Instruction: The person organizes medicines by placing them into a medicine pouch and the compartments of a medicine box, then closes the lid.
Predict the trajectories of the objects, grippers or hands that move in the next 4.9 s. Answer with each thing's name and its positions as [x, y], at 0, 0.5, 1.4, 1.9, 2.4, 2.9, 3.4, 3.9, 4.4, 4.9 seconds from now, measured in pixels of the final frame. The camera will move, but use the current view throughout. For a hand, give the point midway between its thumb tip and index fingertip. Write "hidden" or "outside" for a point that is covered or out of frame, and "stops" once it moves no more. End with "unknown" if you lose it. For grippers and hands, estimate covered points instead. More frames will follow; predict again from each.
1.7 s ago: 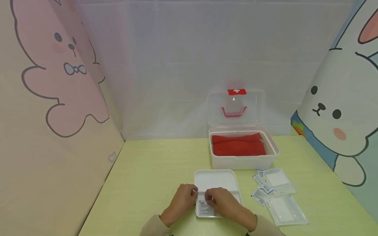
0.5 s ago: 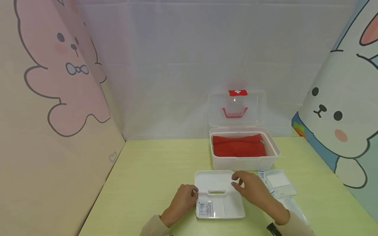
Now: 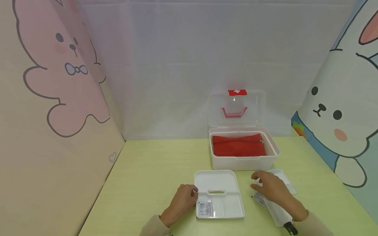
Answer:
square white wipe sachet: [259, 198] [259, 198] [259, 196] [260, 195] [256, 187] [245, 187] [237, 196] [236, 204] [235, 207] [233, 208]
right hand: [251, 184] [260, 188] [259, 193] [260, 187] [255, 180] [244, 181] [235, 190] [232, 197] [230, 201] [231, 204]

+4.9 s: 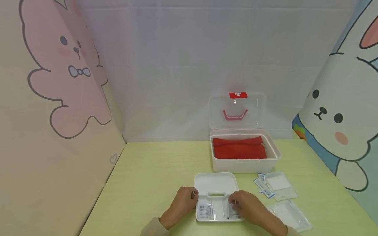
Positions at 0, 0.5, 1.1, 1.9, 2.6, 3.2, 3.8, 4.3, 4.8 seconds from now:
wrapped adhesive bandage strip: [263, 187] [263, 187] [263, 187] [261, 187] [261, 186] [261, 184] [255, 180] [244, 180] [232, 187]
right hand: [231, 206] [231, 205] [248, 182] [258, 183] [260, 183] [260, 181] [255, 176] [244, 176] [232, 182]

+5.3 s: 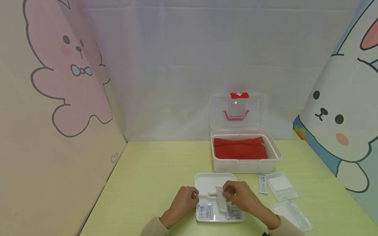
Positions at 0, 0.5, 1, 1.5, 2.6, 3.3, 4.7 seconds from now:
wrapped adhesive bandage strip: [221, 199] [219, 206] stops
right hand: [222, 194] [221, 201] [224, 203] [226, 199] [257, 179] [259, 185] [260, 181]

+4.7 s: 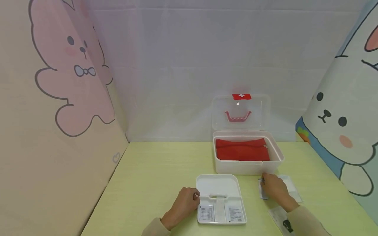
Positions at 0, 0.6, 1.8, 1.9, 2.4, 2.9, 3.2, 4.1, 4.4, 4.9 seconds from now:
wrapped adhesive bandage strip: [262, 188] [258, 186] [237, 186] [234, 188] [223, 200] [220, 207] stops
right hand: [262, 183] [262, 177] [241, 176] [237, 178] [226, 190] [222, 198] [222, 200] [221, 202] [221, 203] [232, 193]

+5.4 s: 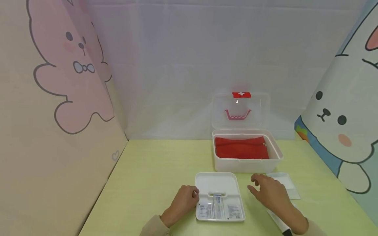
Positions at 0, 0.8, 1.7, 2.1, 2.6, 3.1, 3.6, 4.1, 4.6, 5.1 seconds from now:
large gauze packet with blue print: [282, 220] [282, 220] [282, 220] [286, 213] [287, 215] [286, 212] [283, 205] [279, 191] [264, 176] [244, 170]
right hand: [250, 187] [277, 197] [291, 215] [291, 217] [297, 219] [296, 209] [293, 198] [287, 185] [268, 169] [246, 164]

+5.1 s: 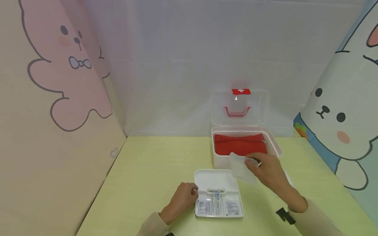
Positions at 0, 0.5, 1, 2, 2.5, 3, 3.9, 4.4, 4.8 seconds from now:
large gauze packet with blue print: [245, 168] [228, 170] [217, 179] stops
right hand: [245, 161] [226, 163] [215, 172] [206, 186] [209, 187] [213, 186] [227, 176] [260, 163] [286, 161]

